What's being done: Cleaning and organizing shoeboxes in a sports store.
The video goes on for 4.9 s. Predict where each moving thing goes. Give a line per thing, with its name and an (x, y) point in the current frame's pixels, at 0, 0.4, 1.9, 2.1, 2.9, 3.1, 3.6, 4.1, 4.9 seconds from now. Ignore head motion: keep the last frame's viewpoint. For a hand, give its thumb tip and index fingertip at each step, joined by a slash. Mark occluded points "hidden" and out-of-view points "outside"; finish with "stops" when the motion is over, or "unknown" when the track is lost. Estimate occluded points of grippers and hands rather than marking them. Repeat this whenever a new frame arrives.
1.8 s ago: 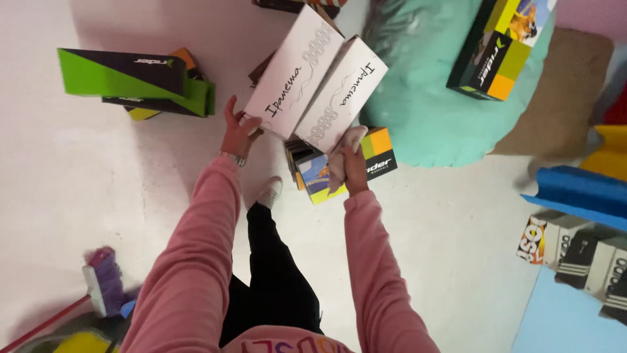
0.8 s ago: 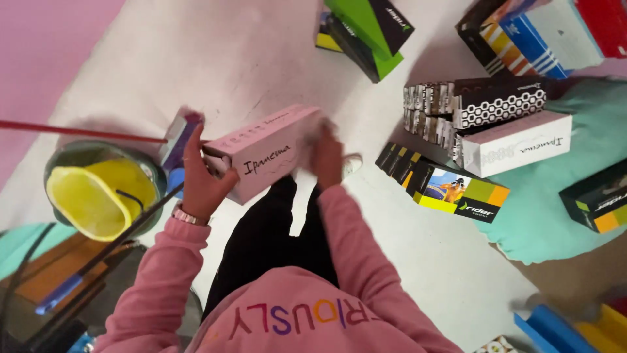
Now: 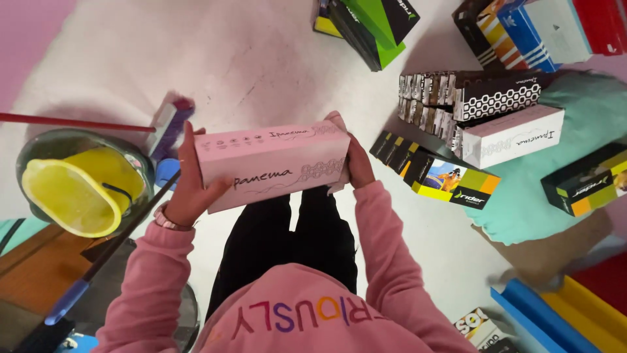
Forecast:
pink Ipanema shoebox: (271, 165) (272, 140) (359, 183) (397, 193) (461, 183) (463, 189) stops
pink Ipanema shoebox: (512, 137) (512, 137) (512, 137) (512, 137) (512, 137) (515, 131) (524, 128) (344, 121) (287, 130)
pale cleaning cloth: (338, 147) (347, 162) (382, 237) (430, 235) (485, 214) (465, 188) (449, 180) (359, 185) (255, 172)
left hand: (224, 180)/(191, 123) (233, 174)/(170, 112) (319, 162)/(299, 127) (381, 166)/(374, 133) (425, 154)/(409, 131) (448, 123)/(440, 111) (450, 130)/(451, 125) (296, 142)/(274, 129) (237, 168)/(232, 162)
right hand: (346, 138)/(335, 129) (350, 160)/(345, 145) (383, 217)/(379, 218) (438, 222)/(432, 227) (500, 207)/(497, 203) (487, 175)/(480, 169) (467, 167)/(470, 157) (357, 177)/(353, 167) (271, 174)/(261, 153)

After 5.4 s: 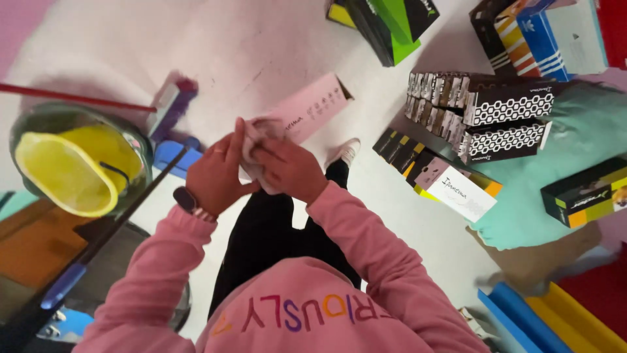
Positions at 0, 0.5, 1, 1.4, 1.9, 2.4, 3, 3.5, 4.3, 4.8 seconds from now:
pink Ipanema shoebox: (457, 189) (457, 189) (457, 189) (457, 189) (457, 189) (457, 189) (457, 189) (457, 189) (437, 198) (424, 172)
pink Ipanema shoebox: (299, 118) (281, 134) (323, 163) (339, 176) (367, 179) (337, 184) (373, 205) (406, 228) (437, 263) (437, 217)
pale cleaning cloth: (260, 149) (391, 148) (421, 158) (444, 198) (476, 173) (492, 223) (457, 265) (426, 300) (422, 312) (415, 273)
left hand: (261, 186)/(236, 118) (218, 190)/(187, 127) (237, 191)/(232, 125) (256, 180)/(262, 133) (297, 186)/(300, 135) (297, 159)/(309, 143) (386, 158)/(373, 151) (496, 222)/(472, 206) (432, 186)/(413, 153) (410, 157)/(401, 144)
right hand: (268, 163)/(261, 136) (400, 131)/(403, 108) (416, 155)/(418, 132) (437, 171)/(438, 143) (468, 182)/(468, 162) (486, 235)/(492, 206) (447, 265)/(452, 241) (425, 283)/(409, 251) (435, 291)/(418, 275) (426, 248)/(411, 233)

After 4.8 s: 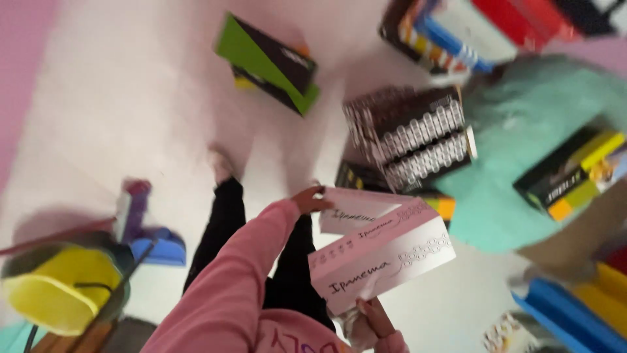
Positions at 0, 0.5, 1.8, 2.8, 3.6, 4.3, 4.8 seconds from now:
pink Ipanema shoebox: (361, 210) (166, 31) outside hidden hidden hidden hidden
pink Ipanema shoebox: (382, 255) (273, 136) outside outside stops
pale cleaning cloth: (357, 329) (244, 218) outside outside (183, 1) (115, 54) (96, 201)
left hand: (332, 205)/(329, 189) (104, 60)/(113, 58) outside outside outside (56, 80)/(82, 78) (83, 205)/(146, 188)
right hand: (359, 302)/(353, 282) (244, 183)/(248, 170) outside outside (199, 6)/(209, 9) (138, 80)/(131, 51) (104, 225)/(129, 198)

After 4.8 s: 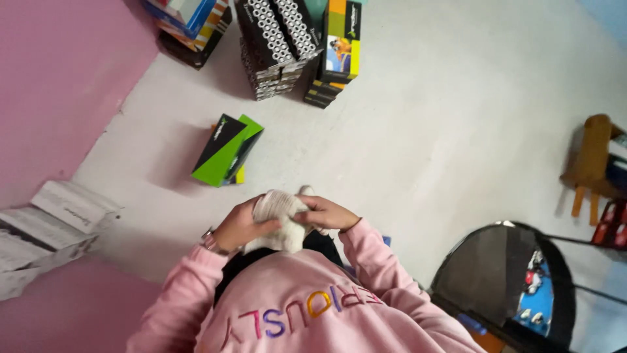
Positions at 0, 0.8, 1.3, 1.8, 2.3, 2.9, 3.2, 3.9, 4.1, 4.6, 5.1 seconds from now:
pale cleaning cloth: (280, 220) (389, 111) (377, 60) (354, 44) (360, 41) (342, 59) (329, 94) (414, 194) (390, 148) (352, 218) (375, 179)
black shoebox with white pattern: (265, 29) (265, 29) (265, 29) (266, 41) (268, 24) (281, 112) (324, 188) (360, 215) (360, 234) (399, 226) (396, 216)
left hand: (277, 218)/(272, 189) (352, 120)/(346, 108) (275, 71)/(270, 76) (274, 73)/(267, 86) (274, 63)/(270, 74) (307, 156)/(287, 165) (359, 211)/(348, 231) (401, 226)/(384, 233) (393, 237)/(378, 232) (414, 233)/(392, 224) (414, 256)/(397, 242)
right hand: (297, 219)/(284, 209) (413, 89)/(379, 94) (387, 42)/(371, 52) (361, 25)/(350, 42) (361, 24)/(354, 43) (340, 46)/(336, 62) (327, 82)/(323, 95) (428, 174)/(425, 199) (385, 151)/(374, 156) (378, 208)/(355, 210) (374, 166)/(364, 176)

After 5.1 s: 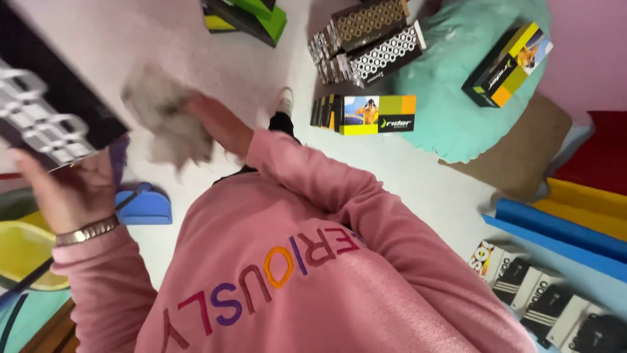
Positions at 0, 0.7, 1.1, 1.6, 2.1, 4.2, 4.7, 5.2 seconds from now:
pale cleaning cloth: (167, 116) (167, 108) (194, 55) (317, 128) (291, 41) (201, 16) (272, 94) (382, 97)
black shoebox with white pattern: (49, 98) (125, 94) (182, 91) (25, 39) outside outside stops
left hand: (22, 173)/(49, 147) (74, 139)/(86, 117) (99, 155)/(103, 128) (8, 134)/(23, 132) outside outside outside (350, 74)/(344, 64)
right hand: (185, 111)/(170, 101) (177, 142)/(173, 107) (217, 82)/(193, 61) (326, 130)/(323, 126) (291, 35)/(295, 42) (197, 7)/(203, 21) (281, 98)/(289, 101) (386, 95)/(390, 97)

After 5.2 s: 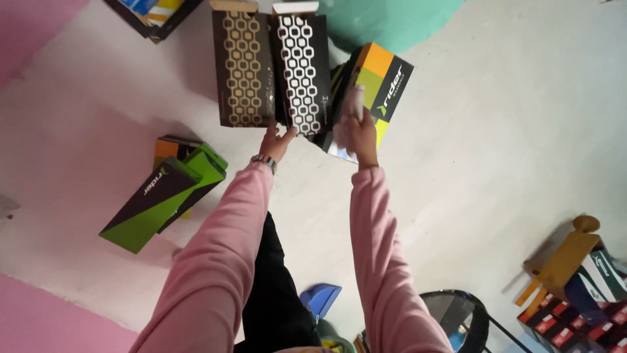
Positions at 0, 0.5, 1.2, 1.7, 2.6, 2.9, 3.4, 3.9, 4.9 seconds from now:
pale cleaning cloth: (349, 122) (334, 148) (187, 314) outside outside outside outside outside outside
black shoebox with white pattern: (302, 73) (301, 88) outside outside outside outside outside outside outside
left hand: (296, 130)/(277, 122) (293, 150)/(284, 142) outside outside outside outside outside outside outside
right hand: (352, 118)/(354, 106) (335, 145)/(335, 138) (172, 314)/(171, 297) outside outside outside outside outside outside

